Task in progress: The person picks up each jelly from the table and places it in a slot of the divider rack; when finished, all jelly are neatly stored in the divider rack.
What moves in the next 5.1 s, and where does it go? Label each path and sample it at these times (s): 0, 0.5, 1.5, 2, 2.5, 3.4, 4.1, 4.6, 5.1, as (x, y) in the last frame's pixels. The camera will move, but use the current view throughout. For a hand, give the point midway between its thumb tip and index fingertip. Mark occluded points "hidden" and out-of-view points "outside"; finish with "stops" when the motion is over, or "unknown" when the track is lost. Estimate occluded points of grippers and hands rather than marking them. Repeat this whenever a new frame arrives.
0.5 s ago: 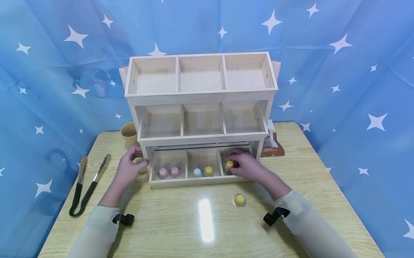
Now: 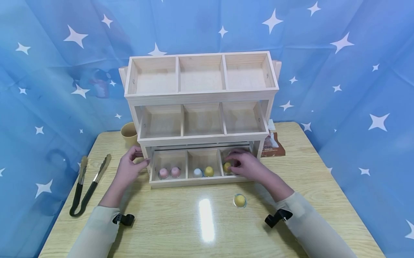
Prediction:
yellow jelly cup: (240, 201) (240, 201) (240, 200) (239, 200) (240, 199) (241, 166) (240, 165) (238, 168) (238, 168)
right hand: (232, 166) (240, 172) (241, 202) (241, 204) (241, 203) (243, 167) stops

